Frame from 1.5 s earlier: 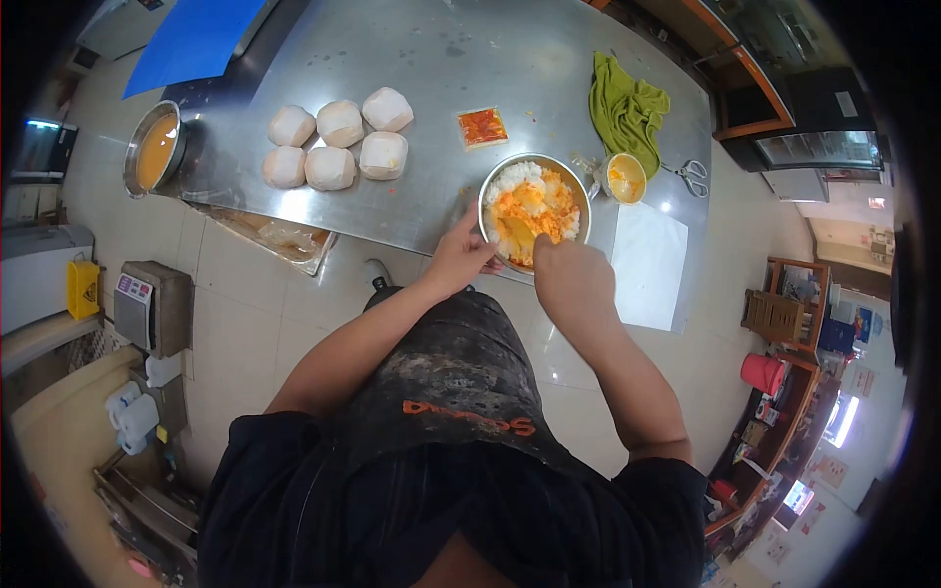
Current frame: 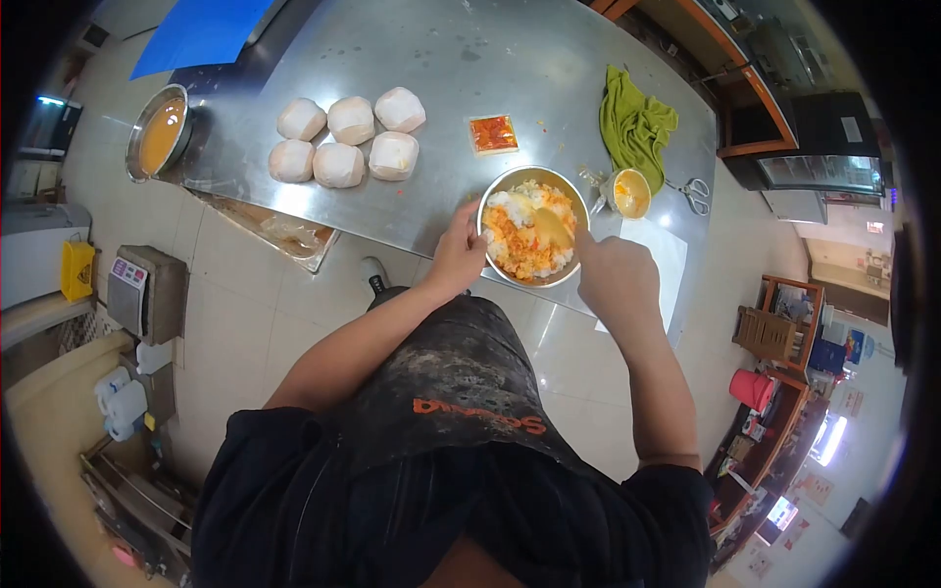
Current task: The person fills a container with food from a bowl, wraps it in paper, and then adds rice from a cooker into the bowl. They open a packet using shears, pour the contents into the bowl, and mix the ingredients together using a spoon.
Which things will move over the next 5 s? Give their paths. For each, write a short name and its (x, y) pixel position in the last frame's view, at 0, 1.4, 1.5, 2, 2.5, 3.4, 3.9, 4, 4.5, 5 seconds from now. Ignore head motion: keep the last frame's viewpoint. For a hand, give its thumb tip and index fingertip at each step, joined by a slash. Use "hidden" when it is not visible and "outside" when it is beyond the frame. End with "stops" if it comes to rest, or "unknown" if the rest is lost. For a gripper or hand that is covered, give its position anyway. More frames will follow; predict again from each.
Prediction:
metal mixing bowl of rice: (532, 226) (549, 218) (549, 221) (545, 219) (543, 209) stops
yellow plastic spoon: (554, 228) (602, 217) (609, 215) (572, 232) (558, 212) (538, 235) (539, 229) (537, 220) (541, 187) (547, 214)
left hand: (484, 241)/(476, 206) (498, 203)/(497, 186) (500, 215)/(498, 186) (503, 243)/(490, 192) (503, 246)/(485, 198) (510, 250)/(487, 201) (509, 247)/(486, 200) (504, 243)/(482, 197) (496, 235)/(477, 188) (499, 235)/(481, 200)
right hand: (588, 258)/(588, 259) (631, 264)/(631, 261) (622, 256)/(624, 254) (586, 258)/(589, 255) (572, 254)/(574, 255) (565, 249)/(567, 249) (574, 250)/(573, 244) (563, 249)/(560, 239) (578, 221)/(578, 215) (585, 240)/(586, 241)

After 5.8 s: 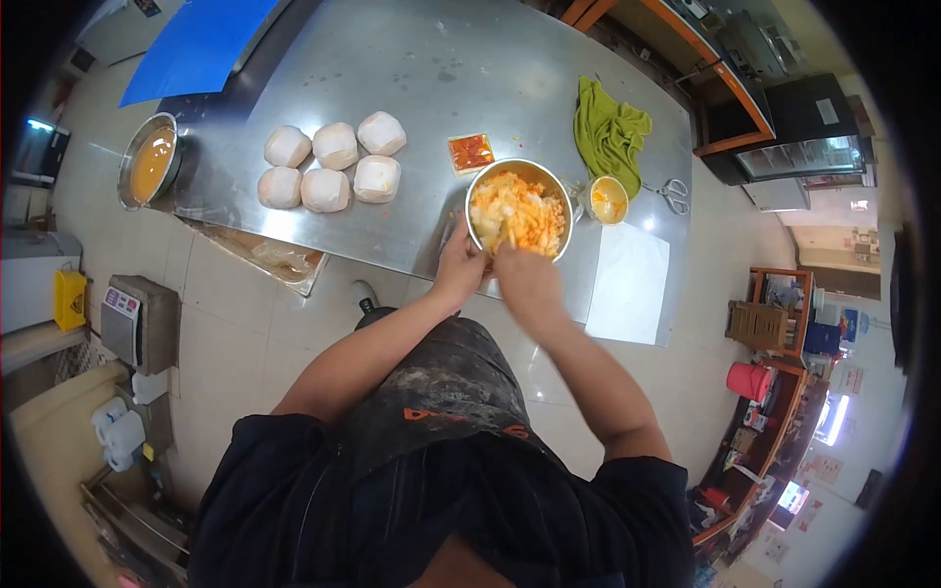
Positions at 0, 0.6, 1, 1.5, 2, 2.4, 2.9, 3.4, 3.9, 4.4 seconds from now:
metal mixing bowl of rice: (519, 215) (516, 223) (510, 222) (510, 225) (511, 229) (512, 228) (509, 222) (508, 226) stops
yellow plastic spoon: (509, 235) (521, 244) (513, 246) (497, 254) (547, 236) (549, 249) (506, 242) (523, 233) (539, 195) (520, 248)
left hand: (491, 252)/(473, 209) (471, 261)/(460, 238) (471, 255)/(454, 219) (483, 268)/(455, 228) (459, 251)/(447, 223) (464, 239)/(464, 211) (467, 242)/(465, 214) (456, 234)/(456, 200) (455, 225)/(456, 193) (451, 224)/(461, 199)
right hand: (510, 265)/(514, 264) (543, 254)/(546, 249) (537, 267)/(535, 261) (510, 282)/(508, 276) (586, 275)/(583, 266) (551, 239)/(554, 232) (504, 289)/(506, 290) (555, 259)/(547, 244) (558, 229)/(558, 222) (533, 286)/(538, 287)

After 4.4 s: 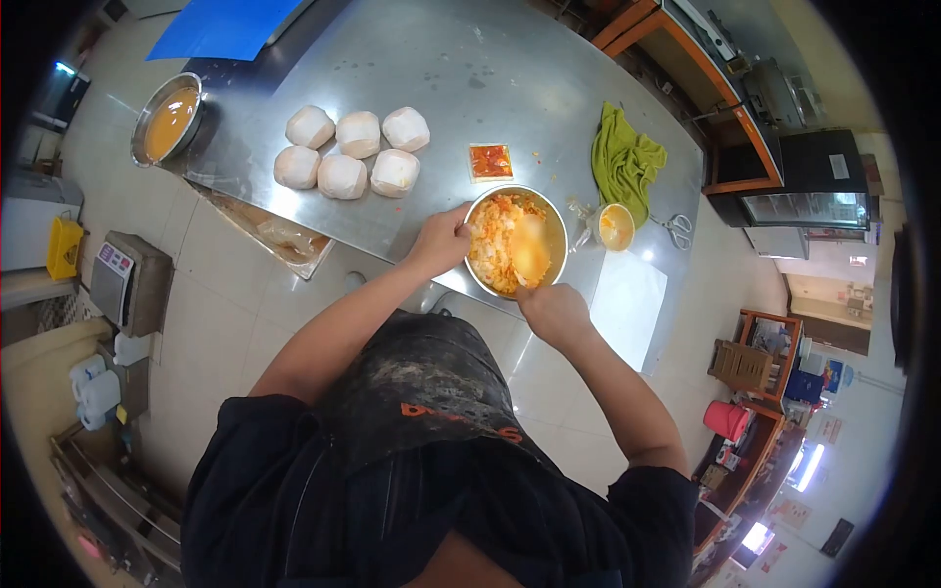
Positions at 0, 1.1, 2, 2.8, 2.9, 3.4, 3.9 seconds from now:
yellow plastic spoon: (528, 262) (541, 209) (520, 250) (513, 246) (534, 241) (525, 225) (529, 241)
left hand: (464, 228)/(478, 206) (461, 242)/(452, 224) (456, 234)/(452, 215) (468, 227)/(465, 209) (457, 225)/(455, 209) (465, 228)/(463, 211) (469, 237)/(464, 220)
right hand: (537, 300)/(540, 302) (559, 220)/(556, 209) (544, 263)/(549, 265) (531, 272)/(530, 266) (569, 262)/(566, 261) (563, 256)/(558, 244) (553, 266)/(551, 264)

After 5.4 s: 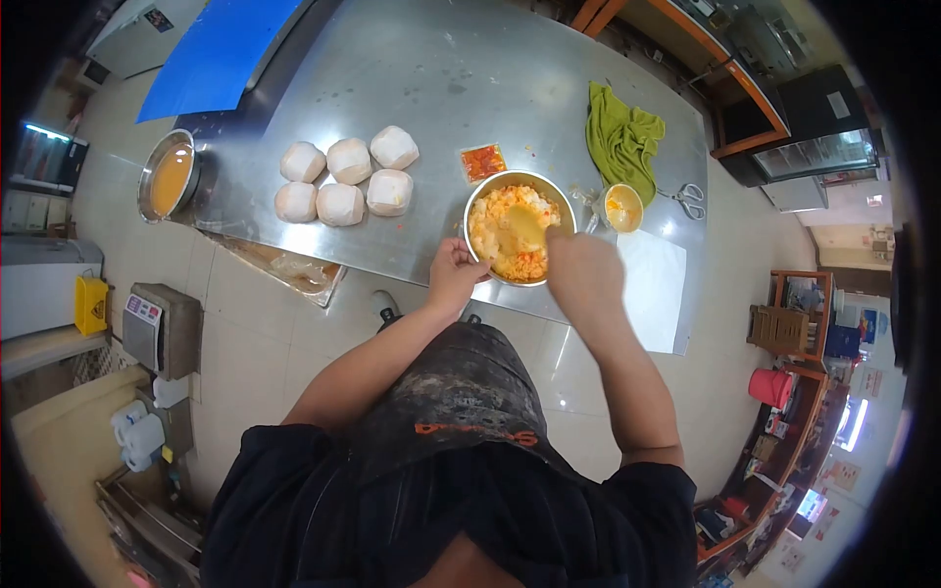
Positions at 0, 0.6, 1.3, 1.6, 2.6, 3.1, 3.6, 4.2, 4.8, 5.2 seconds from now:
metal mixing bowl of rice: (519, 228) (509, 227) (508, 227) (507, 220) (507, 232) (493, 246) (496, 244) (499, 241) (489, 239) (484, 235)
yellow plastic spoon: (528, 226) (539, 234) (495, 252) (509, 226) (520, 186) (513, 217) (509, 260) (501, 217) (513, 192) (499, 200)
left hand: (487, 263)/(473, 247) (471, 249)/(454, 211) (467, 254)/(453, 219) (471, 246)/(453, 210) (452, 237)/(459, 199) (448, 235)/(463, 199) (450, 236)/(461, 202) (446, 246)/(433, 230) (439, 253)/(430, 233) (433, 228)/(437, 206)
right hand: (560, 252)/(565, 251) (551, 239)/(557, 242) (518, 288)/(520, 284) (549, 245)/(551, 244) (559, 204)/(559, 200) (545, 223)/(537, 213) (552, 293)/(556, 290) (534, 243)/(534, 237) (555, 213)/(554, 208) (516, 206)/(500, 194)

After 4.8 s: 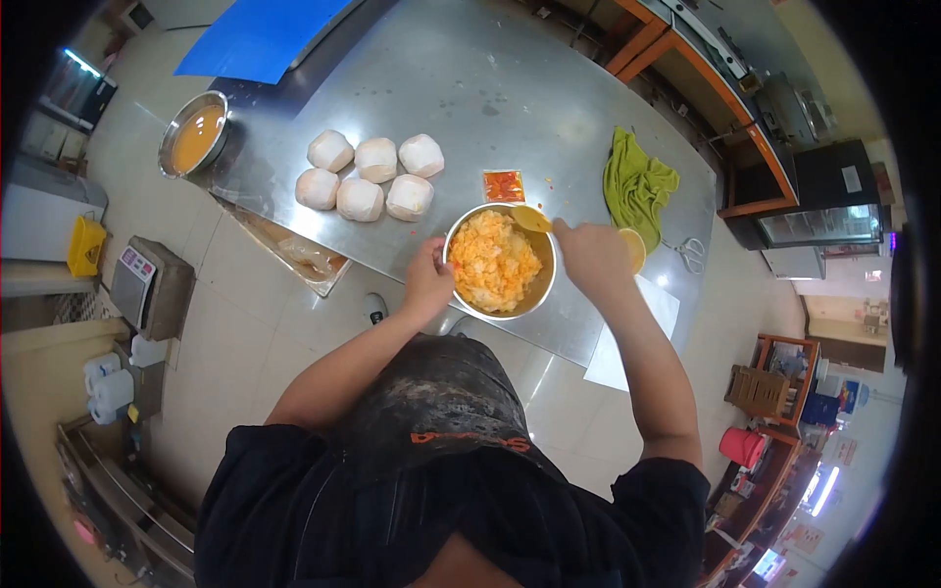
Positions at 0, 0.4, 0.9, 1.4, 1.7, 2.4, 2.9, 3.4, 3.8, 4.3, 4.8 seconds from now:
metal mixing bowl of rice: (498, 260) (494, 256) (495, 249) (500, 239) (503, 240) (505, 239) (506, 242) (514, 250) (512, 247) (508, 239) (509, 239)
yellow plastic spoon: (532, 219) (515, 225) (507, 259) (501, 215) (495, 230) (493, 230) (502, 240) (543, 272) (538, 280) (536, 256) (504, 257)
left hand: (448, 264)/(443, 244) (447, 240)/(454, 220) (446, 234)/(451, 214) (455, 246)/(452, 227) (458, 254)/(455, 236) (473, 270)/(458, 243) (468, 283)/(463, 274) (471, 270)/(464, 235) (467, 266)/(459, 230) (467, 265)/(452, 225) (470, 271)/(452, 223)
right hand: (568, 245)/(567, 241) (530, 233)/(517, 220) (550, 292)/(550, 290) (528, 243)/(530, 244) (515, 255)/(517, 255) (511, 269)/(514, 265) (538, 254)/(540, 251) (553, 277)/(557, 274) (546, 273)/(547, 279) (556, 279)/(562, 284) (521, 303)/(519, 292)

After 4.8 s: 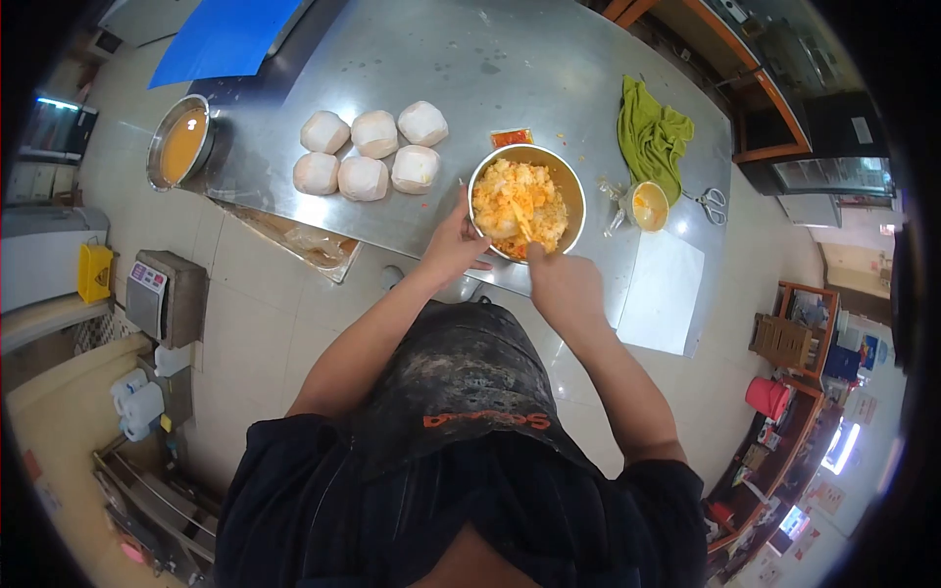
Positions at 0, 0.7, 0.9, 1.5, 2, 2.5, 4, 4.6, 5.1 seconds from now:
metal mixing bowl of rice: (526, 203) (522, 201) (511, 197) (506, 207) (502, 196) (504, 194) (501, 192) (503, 189) (499, 173)
yellow plastic spoon: (523, 223) (523, 212) (533, 205) (528, 169) (515, 198) (515, 210) (507, 199) (525, 194) (517, 170)
left hand: (489, 241)/(464, 191) (481, 232)/(467, 198) (459, 219)/(456, 190) (455, 193)/(471, 170) (448, 194)/(452, 168) (452, 201)/(453, 177) (448, 191)/(451, 166) (454, 204)/(447, 171) (469, 212)/(439, 177)
right hand: (546, 272)/(543, 260) (551, 243)/(552, 242) (585, 226)/(582, 222) (543, 172)/(538, 162) (570, 226)/(576, 222) (535, 242)/(537, 242) (572, 231)/(574, 225) (583, 240)/(581, 232) (540, 207)/(542, 205)

